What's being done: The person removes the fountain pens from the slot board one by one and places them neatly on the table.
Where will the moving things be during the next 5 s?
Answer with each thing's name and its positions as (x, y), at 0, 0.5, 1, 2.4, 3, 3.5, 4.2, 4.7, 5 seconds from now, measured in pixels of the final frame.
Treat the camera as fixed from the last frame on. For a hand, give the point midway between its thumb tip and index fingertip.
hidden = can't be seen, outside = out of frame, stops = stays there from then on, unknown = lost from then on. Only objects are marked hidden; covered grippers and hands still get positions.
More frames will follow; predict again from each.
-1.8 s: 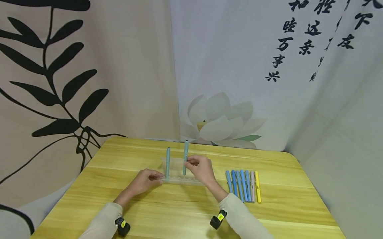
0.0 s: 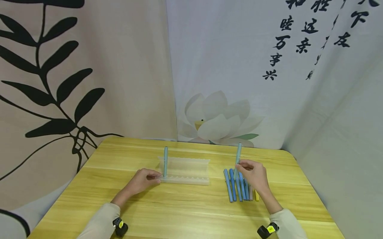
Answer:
gray-green fountain pen: (238, 161) (251, 166) (261, 171) (264, 185) (261, 185) stops
right hand: (233, 164) (247, 168) (257, 174) (261, 187) (259, 183) (244, 171) (217, 165) (196, 164) (184, 166)

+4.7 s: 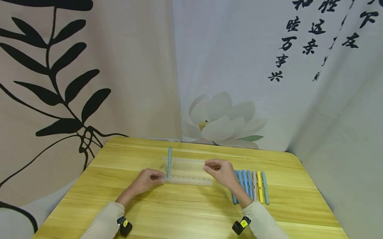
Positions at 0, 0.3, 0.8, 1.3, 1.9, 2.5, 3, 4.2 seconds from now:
light teal fountain pen: (169, 163) (169, 163) (169, 163) (169, 163) (170, 163) (170, 162) (173, 158) (206, 159)
right hand: (200, 165) (188, 167) (175, 169) (168, 167) (166, 167) (165, 166) (169, 161) (201, 162)

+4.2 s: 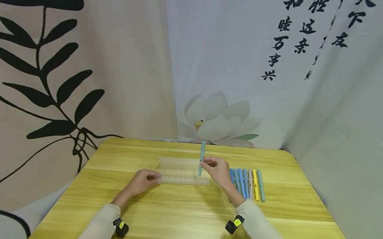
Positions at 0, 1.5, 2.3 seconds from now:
light teal fountain pen: (202, 158) (250, 168) (267, 176)
right hand: (197, 161) (246, 170) (264, 178)

